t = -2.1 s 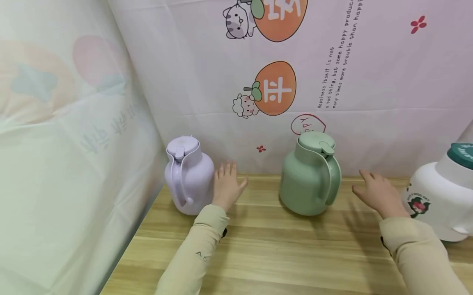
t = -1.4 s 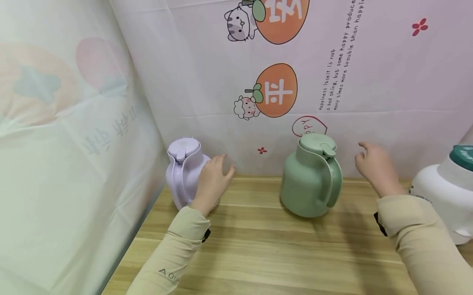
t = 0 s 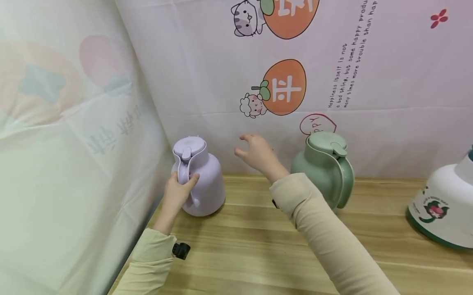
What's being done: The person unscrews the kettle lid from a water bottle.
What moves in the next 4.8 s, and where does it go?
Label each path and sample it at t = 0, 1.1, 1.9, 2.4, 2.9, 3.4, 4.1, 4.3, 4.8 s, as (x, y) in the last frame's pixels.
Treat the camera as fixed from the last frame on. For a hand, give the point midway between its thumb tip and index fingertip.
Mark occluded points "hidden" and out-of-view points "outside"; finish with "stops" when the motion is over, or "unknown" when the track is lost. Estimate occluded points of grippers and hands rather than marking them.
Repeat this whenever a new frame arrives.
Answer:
purple thermos kettle: (200, 181) (200, 182) (199, 184) (208, 187) (224, 190) (238, 194) (242, 194) (242, 195) (248, 198)
purple and white kettle lid: (189, 147) (188, 148) (189, 148) (199, 150) (216, 153) (234, 156) (236, 157) (236, 157) (242, 160)
left hand: (197, 175) (198, 175) (198, 174) (207, 177) (227, 183) (242, 189) (244, 188) (245, 189) (251, 193)
right hand: (241, 144) (196, 150) (196, 149) (207, 150) (224, 153) (239, 158) (240, 158) (242, 158) (248, 161)

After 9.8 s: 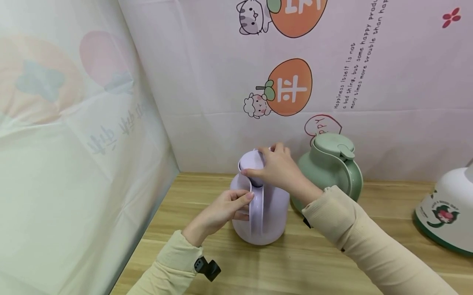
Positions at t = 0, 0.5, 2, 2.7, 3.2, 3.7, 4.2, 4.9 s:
right hand: (256, 162) (256, 162) (255, 162) (257, 161) (254, 160) (255, 160) (255, 161) (247, 160)

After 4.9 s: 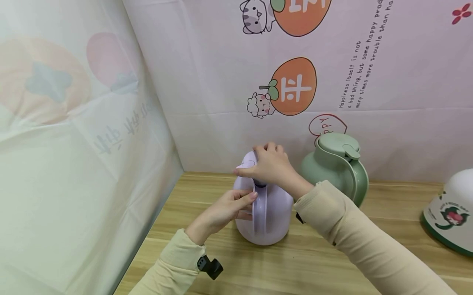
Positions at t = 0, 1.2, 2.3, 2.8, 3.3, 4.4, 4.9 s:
purple and white kettle lid: (256, 163) (258, 163) (257, 163) (258, 163) (261, 161) (303, 160) (320, 191)
right hand: (250, 160) (260, 162) (255, 162) (257, 161) (259, 155) (317, 150) (335, 182)

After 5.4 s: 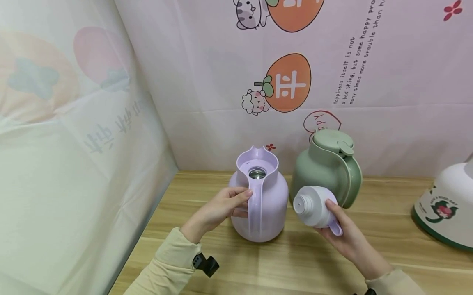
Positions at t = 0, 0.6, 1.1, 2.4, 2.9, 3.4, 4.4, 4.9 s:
purple thermos kettle: (259, 201) (259, 201) (259, 200) (244, 195) (227, 190) (221, 189) (215, 187) (216, 187)
purple and white kettle lid: (313, 202) (312, 216) (308, 216) (291, 212) (271, 206) (264, 202) (257, 201) (256, 204)
left hand: (259, 196) (261, 195) (264, 196) (239, 182) (224, 180) (215, 180) (207, 176) (206, 176)

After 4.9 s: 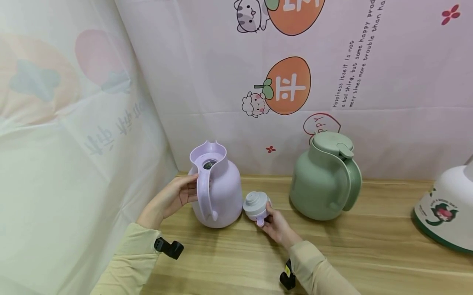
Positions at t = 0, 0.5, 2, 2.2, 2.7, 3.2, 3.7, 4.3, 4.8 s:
left hand: (207, 178) (206, 177) (219, 173) (235, 179) (295, 197) (326, 189) (342, 178) (341, 175) (337, 175)
right hand: (270, 206) (271, 206) (297, 220) (307, 226) unknown

